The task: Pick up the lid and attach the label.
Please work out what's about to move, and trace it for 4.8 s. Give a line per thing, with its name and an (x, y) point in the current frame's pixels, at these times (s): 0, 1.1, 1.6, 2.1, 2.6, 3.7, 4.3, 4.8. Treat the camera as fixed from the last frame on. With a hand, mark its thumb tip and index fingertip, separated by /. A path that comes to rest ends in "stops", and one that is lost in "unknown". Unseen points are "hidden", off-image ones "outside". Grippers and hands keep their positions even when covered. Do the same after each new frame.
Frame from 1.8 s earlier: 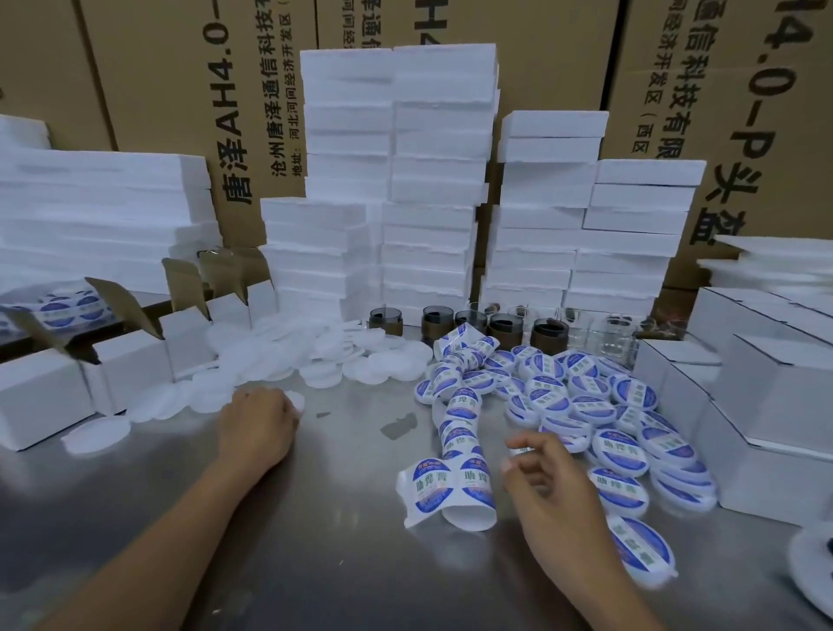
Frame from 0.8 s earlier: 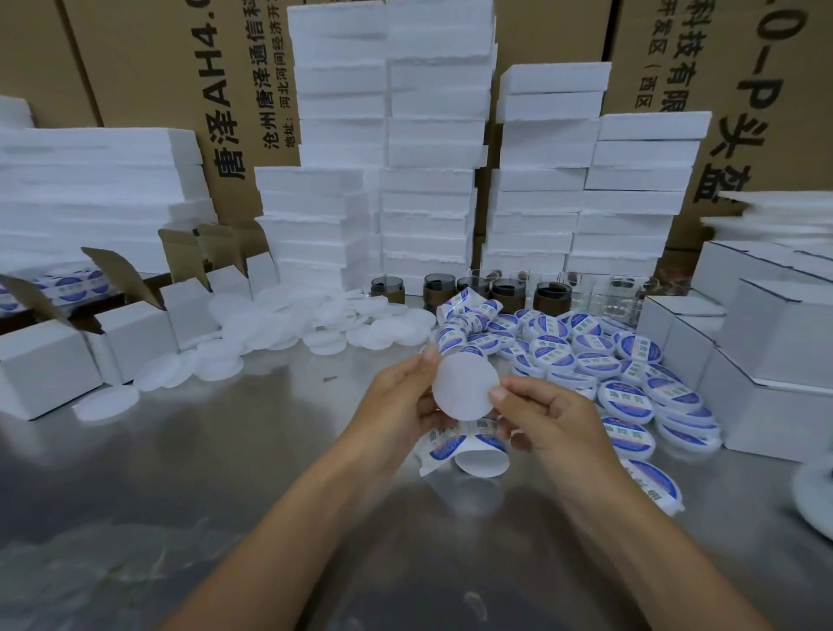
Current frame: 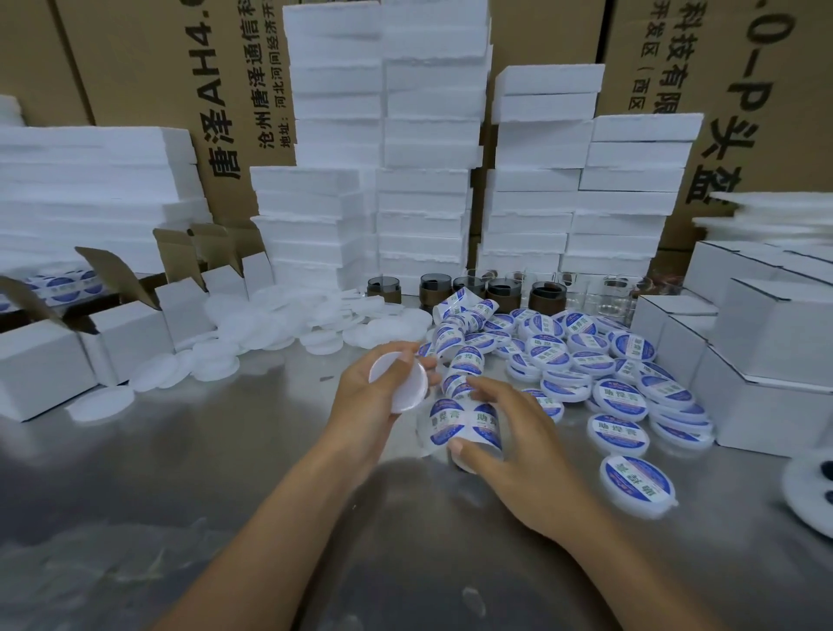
white round plastic lid: (398, 381) (406, 395) (416, 404) (418, 412) (420, 415) (391, 391) (415, 380) (452, 420)
curled backing strip of blue labels: (462, 410) (466, 404) (464, 402) (462, 409) (457, 411) (452, 403) (458, 360) (458, 360)
round blue and white label: (446, 420) (468, 406) (472, 415) (469, 429) (470, 434) (488, 383) (492, 373) (459, 430)
left hand: (408, 351)/(419, 346) (447, 390)/(440, 368) (456, 390)/(456, 372) (462, 401)/(460, 392) (472, 413)/(452, 399) (428, 382)/(410, 374) (387, 315)/(430, 348) (424, 340)/(490, 390)
right hand: (449, 441)/(458, 375) (481, 429)/(457, 372) (465, 417)/(470, 377) (467, 426)/(474, 395) (463, 431)/(461, 414) (496, 378)/(500, 381) (500, 368)/(509, 352) (461, 404)/(446, 394)

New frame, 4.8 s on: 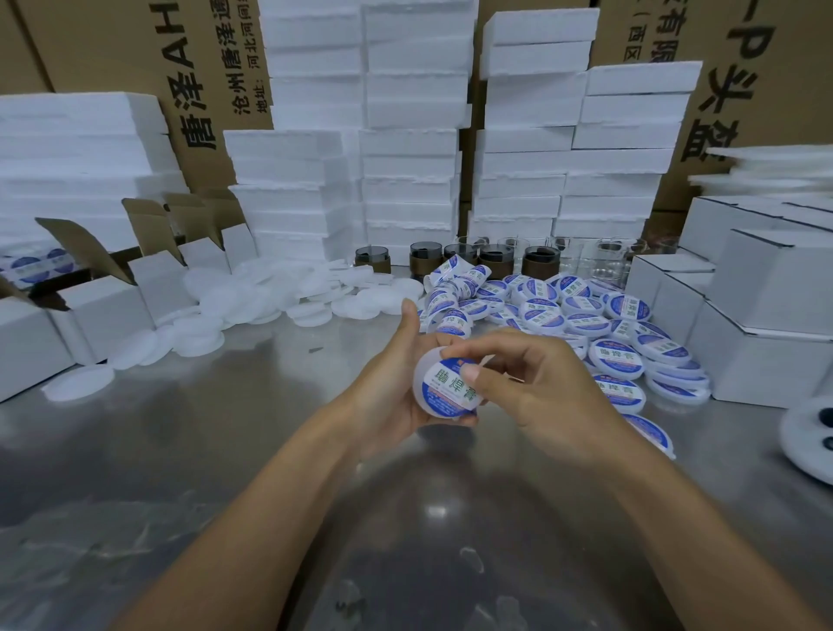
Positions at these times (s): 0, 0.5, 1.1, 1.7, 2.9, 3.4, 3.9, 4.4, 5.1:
white round plastic lid: (445, 383) (450, 387) (452, 387) (456, 381) (458, 343) (465, 347) (461, 341) (470, 334) (651, 343)
round blue and white label: (452, 386) (453, 388) (454, 387) (457, 381) (459, 344) (465, 348) (461, 342) (470, 336) hidden
left hand: (414, 301)/(485, 352) (423, 305)/(489, 349) (425, 307)/(493, 343) (442, 308)/(502, 338) (486, 349)/(475, 324) (450, 339)/(457, 316) (449, 336)/(458, 312) (449, 333)/(453, 310) (313, 302)/(325, 299)
right hand: (454, 365)/(438, 353) (455, 364)/(437, 348) (452, 364)/(448, 351) (455, 362)/(459, 341) (481, 335)/(481, 342) (468, 348)/(482, 336) (476, 346)/(476, 329) (487, 350)/(486, 325) (633, 331)/(652, 321)

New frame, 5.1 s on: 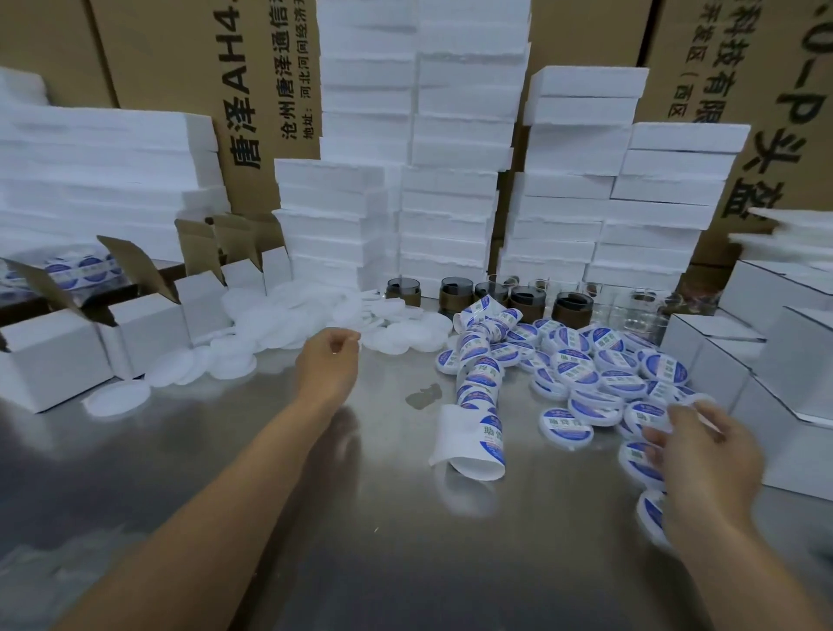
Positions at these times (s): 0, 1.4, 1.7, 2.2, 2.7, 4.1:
white round plastic lid: (696, 419) (700, 482) stops
white round plastic lid: hidden (449, 370) (458, 374) (423, 381) (421, 391) (428, 398)
curled backing strip of blue labels: (476, 403) (476, 403) (476, 403) (476, 403) (491, 422) (484, 413)
left hand: (348, 337)/(360, 335) (420, 349)/(449, 354) (422, 337)/(466, 356) (435, 361)/(444, 352) (434, 368)/(445, 359) (475, 387)/(458, 359)
right hand: (677, 404)/(697, 393) (478, 374)/(482, 357) (481, 380)/(482, 377) (509, 402)/(500, 395) (489, 414)/(499, 398) (475, 410)/(477, 390)

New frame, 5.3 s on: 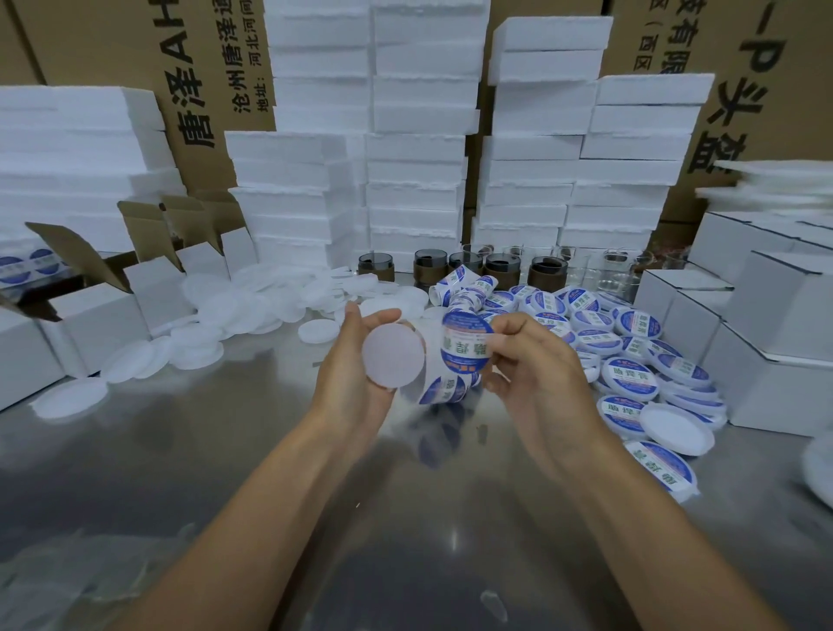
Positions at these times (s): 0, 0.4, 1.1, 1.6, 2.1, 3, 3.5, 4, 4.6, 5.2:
white round plastic lid: (393, 355) (427, 365) (426, 372) (418, 365) (430, 378) (435, 378) (438, 378) (443, 378) (442, 370) (457, 351)
round blue and white label: (466, 342) (423, 380) (422, 383) (412, 406) (432, 375) (434, 377) (438, 378) (443, 378) (442, 370) (457, 351)
left hand: (352, 301)/(398, 316) (378, 301)/(451, 326) (379, 302)/(453, 339) (368, 304)/(439, 342) (375, 303)/(457, 347) (392, 303)/(460, 344) (434, 380)/(467, 344) (457, 380)/(471, 342) (447, 344)/(473, 328) (460, 350)/(463, 337)
right hand: (479, 342)/(485, 342) (425, 369)/(430, 364) (426, 374)/(431, 372) (415, 396)/(420, 399) (438, 364)/(444, 360) (440, 360)/(453, 361) (445, 363)/(458, 363) (451, 364)/(460, 363) (448, 342)/(442, 371) (462, 340)/(464, 343)

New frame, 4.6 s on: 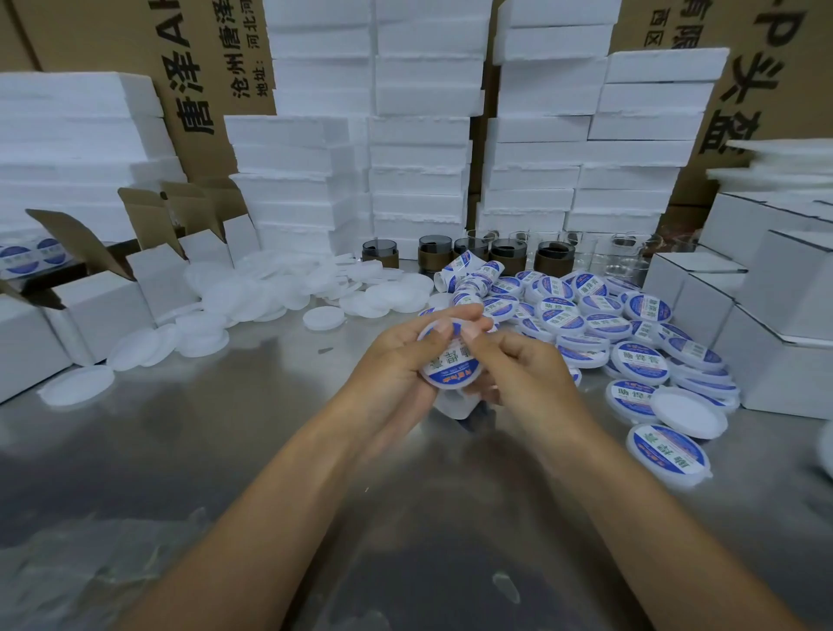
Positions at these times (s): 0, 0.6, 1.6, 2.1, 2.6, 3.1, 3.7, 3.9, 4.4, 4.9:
white round plastic lid: (450, 354) (466, 335) (499, 305) (604, 347) (588, 338) stops
white round plastic lid: (324, 317) (324, 317) (324, 317) (324, 317) (330, 311) (362, 298) (423, 347) (423, 348) (393, 339) (413, 364)
curled backing strip of blue labels: (457, 402) (457, 402) (457, 402) (457, 402) (457, 402) (457, 402) (465, 373) (477, 351) (479, 334) (469, 343)
round blue and white label: (450, 354) (466, 335) (499, 305) (604, 344) (589, 335) stops
left hand: (456, 327)/(482, 311) (469, 333)/(472, 320) (444, 330)/(447, 310) (360, 338)/(366, 321) (337, 308)/(315, 304) (377, 298)/(379, 279) (436, 332)/(450, 303) (436, 333)/(450, 303) (416, 315)/(419, 302) (445, 337)/(443, 341)
right hand: (457, 326)/(450, 355) (470, 324)/(472, 326) (515, 323)/(526, 293) (611, 352)/(624, 327) (504, 370)/(490, 348) (503, 362)/(488, 338) (437, 387)/(447, 352) (435, 384)/(447, 379) (496, 324)/(495, 338) (468, 345)/(470, 306)

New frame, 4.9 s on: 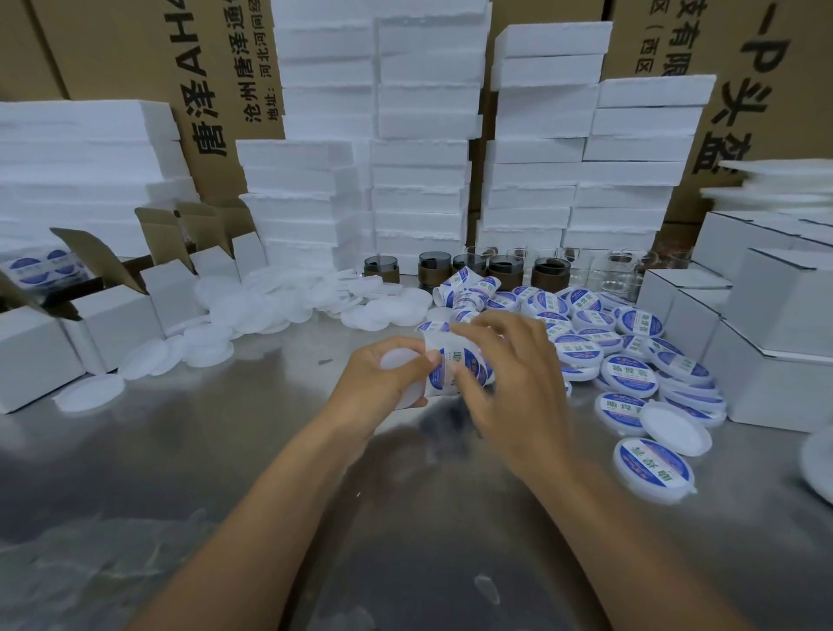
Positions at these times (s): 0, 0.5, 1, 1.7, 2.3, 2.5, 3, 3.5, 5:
white round plastic lid: (404, 373) (409, 375) (399, 368) (362, 341) (415, 357) (423, 362) (428, 364) (431, 366) (437, 366)
curled backing strip of blue labels: (453, 354) (464, 364) (451, 363) (433, 365) (463, 320) stops
round blue and white label: (452, 367) (450, 375) (442, 379) (491, 330) (436, 354) (429, 362) (429, 364) (431, 365) (438, 366)
left hand: (437, 349)/(435, 353) (442, 345)/(443, 354) (434, 342)/(434, 353) (394, 307)/(394, 324) (373, 300)/(441, 321) (381, 304)/(450, 329) (387, 306)/(455, 332) (430, 319)/(461, 331) (439, 328)/(467, 326)
right hand: (458, 356)/(460, 320) (450, 376)/(455, 355) (459, 371)/(455, 368) (508, 330)/(515, 336) (439, 353)/(456, 353) (430, 355)/(450, 355) (433, 352)/(453, 354) (435, 351)/(454, 353) (453, 337)/(470, 368)

